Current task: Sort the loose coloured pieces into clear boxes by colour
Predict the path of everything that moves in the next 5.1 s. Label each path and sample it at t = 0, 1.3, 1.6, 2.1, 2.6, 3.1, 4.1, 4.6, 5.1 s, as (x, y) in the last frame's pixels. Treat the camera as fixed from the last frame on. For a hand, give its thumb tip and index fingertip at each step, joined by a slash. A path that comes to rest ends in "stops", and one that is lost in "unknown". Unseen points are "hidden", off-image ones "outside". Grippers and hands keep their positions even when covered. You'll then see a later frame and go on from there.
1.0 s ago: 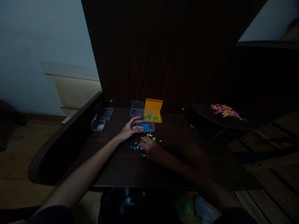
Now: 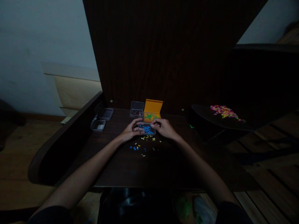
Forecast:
right hand: (152, 126)/(151, 127) (145, 151)/(143, 153) (145, 144)/(143, 147) (147, 129)/(141, 130) (140, 151)/(137, 151) (138, 152)/(135, 149) (135, 155)/(134, 146) (135, 152)/(133, 151) (139, 149)/(133, 150)

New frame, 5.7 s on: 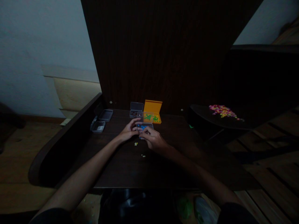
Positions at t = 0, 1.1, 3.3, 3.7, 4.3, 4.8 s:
clear plastic box for blue pieces: (144, 126) (141, 122) (124, 110) stops
clear plastic box for pale yellow pieces: (105, 115) (105, 115) hidden hidden (110, 107) (152, 125)
left hand: (141, 133)/(141, 120) (139, 129)/(135, 115) (119, 116)/(119, 117) (114, 116)/(111, 115) (115, 117)/(113, 117) (141, 131)/(145, 130)
right hand: (143, 137)/(139, 138) (167, 127)/(161, 127) (164, 136)/(159, 137) (164, 136)/(159, 137) (164, 136)/(158, 137) (157, 138)/(157, 125)

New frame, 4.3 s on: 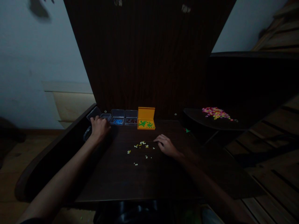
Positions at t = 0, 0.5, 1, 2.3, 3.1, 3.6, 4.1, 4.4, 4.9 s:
clear plastic box for pale yellow pieces: (102, 117) (143, 131) (147, 134) (137, 130) stops
left hand: (109, 125)/(108, 126) (135, 138)/(139, 137) (143, 141)/(142, 130) (134, 136)/(132, 124) stops
right hand: (159, 142)/(153, 143) (151, 145)/(150, 131) (151, 144)/(153, 128) (146, 163)/(145, 154) (137, 168)/(134, 167) (149, 163)/(143, 156) (145, 161)/(138, 163) (146, 164)/(141, 165) (147, 159)/(143, 164)

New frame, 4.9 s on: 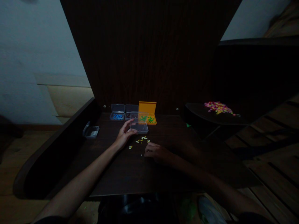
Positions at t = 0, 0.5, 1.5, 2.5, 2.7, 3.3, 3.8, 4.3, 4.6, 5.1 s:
right hand: (149, 154)/(145, 158) (149, 144)/(147, 148) (135, 143)/(131, 142) (136, 131)/(135, 132) (141, 126)/(139, 126) (147, 155)/(147, 154) (142, 156)/(144, 156) (140, 150)/(141, 152) (144, 126)/(144, 129) (150, 130)/(147, 130)

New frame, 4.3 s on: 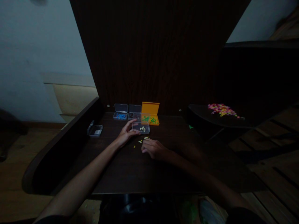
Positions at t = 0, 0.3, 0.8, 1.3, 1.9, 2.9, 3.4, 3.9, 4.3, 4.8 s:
right hand: (142, 150)/(143, 152) (147, 127)/(147, 129) (153, 130)/(149, 130) (152, 142)/(150, 142) (151, 143)/(150, 142) (152, 134)/(152, 135) (145, 126)/(143, 127) (151, 126)/(148, 126) (150, 140)/(145, 136) (146, 140)/(142, 140)

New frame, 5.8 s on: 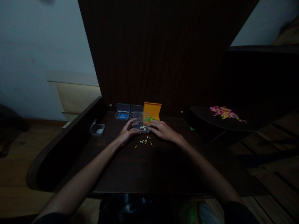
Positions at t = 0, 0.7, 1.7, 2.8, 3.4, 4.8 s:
right hand: (149, 129)/(146, 129) (152, 132)/(149, 132) (147, 139)/(144, 139) (148, 139)/(146, 139) (150, 140)/(146, 137) (143, 127)/(136, 126)

